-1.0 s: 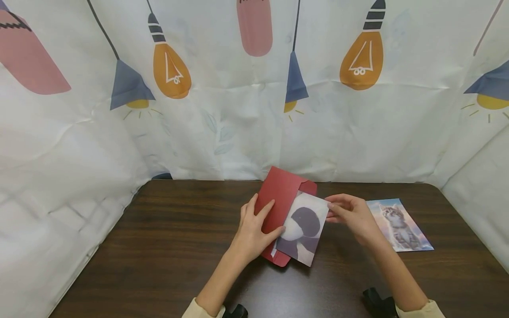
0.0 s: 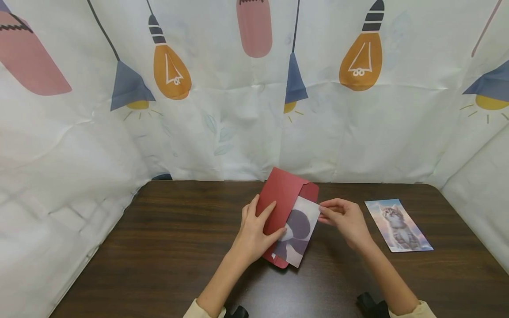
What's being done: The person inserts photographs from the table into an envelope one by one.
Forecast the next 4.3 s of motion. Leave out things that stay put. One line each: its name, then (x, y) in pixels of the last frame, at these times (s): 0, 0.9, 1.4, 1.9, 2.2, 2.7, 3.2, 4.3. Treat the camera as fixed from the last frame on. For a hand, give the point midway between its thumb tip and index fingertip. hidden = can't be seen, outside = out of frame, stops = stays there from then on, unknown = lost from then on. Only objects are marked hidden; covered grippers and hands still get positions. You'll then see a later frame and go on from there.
red envelope: (283, 209) (286, 212) (288, 214) (291, 217) (292, 218) (295, 220) (297, 224) (298, 227)
left hand: (273, 218) (275, 220) (277, 221) (279, 222) (280, 223) (283, 225) (285, 227) (286, 228)

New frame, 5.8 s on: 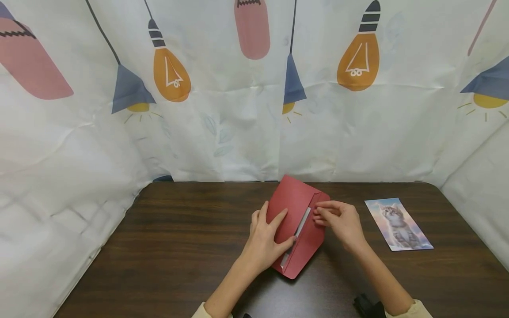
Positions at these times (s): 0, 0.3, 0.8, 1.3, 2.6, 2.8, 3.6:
red envelope: (295, 225) (294, 224) (294, 225) (292, 224) (278, 217) stops
gray and white panda photo: (300, 230) (299, 228) (299, 230) (295, 229) (280, 220) stops
left hand: (284, 226) (283, 226) (283, 227) (280, 226) (265, 217) stops
right hand: (311, 208) (313, 207) (316, 207) (325, 203) (351, 195) (357, 194) (373, 193)

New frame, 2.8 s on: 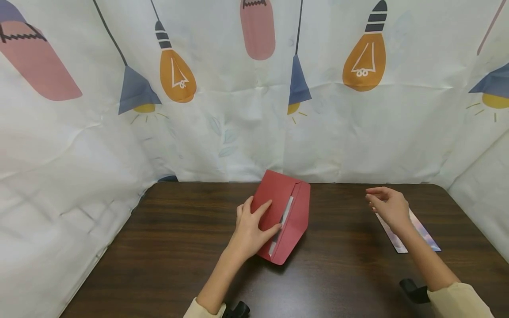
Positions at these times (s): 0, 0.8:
right hand: (362, 195) (378, 194)

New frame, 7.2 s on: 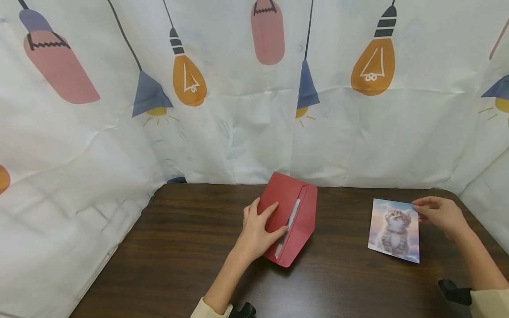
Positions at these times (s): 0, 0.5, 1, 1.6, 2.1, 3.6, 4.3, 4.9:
kitten photo: (394, 230) (390, 229) (387, 227) (384, 226) (381, 226) (363, 227) (353, 229) (346, 230)
right hand: (413, 207) (411, 206) (409, 204) (407, 206) (403, 204) (381, 201) (370, 203) (364, 204)

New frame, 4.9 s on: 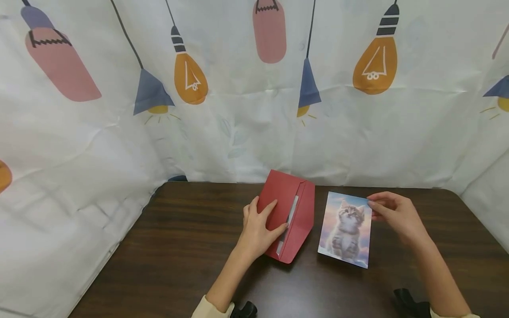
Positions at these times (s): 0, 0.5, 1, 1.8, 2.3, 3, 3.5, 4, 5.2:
kitten photo: (346, 229) (342, 228) (338, 229) (329, 232) (325, 233) (321, 234) (317, 237) stops
left hand: (274, 216) (276, 217) (277, 217) (281, 219) stops
right hand: (364, 203) (360, 203) (356, 204) (347, 206) (344, 207) (339, 209) (336, 210) (335, 211) (332, 212)

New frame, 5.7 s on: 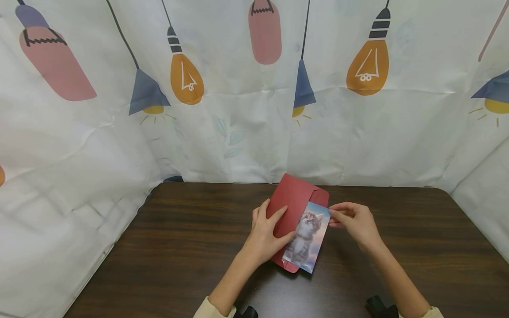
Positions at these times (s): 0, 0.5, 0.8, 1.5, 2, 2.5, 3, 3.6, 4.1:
red envelope: (292, 216) (293, 217) (295, 219) (298, 222) (300, 224) (302, 226) (304, 228) stops
left hand: (284, 223) (286, 224) (287, 225) (289, 226) (290, 227) (291, 228) (293, 229) stops

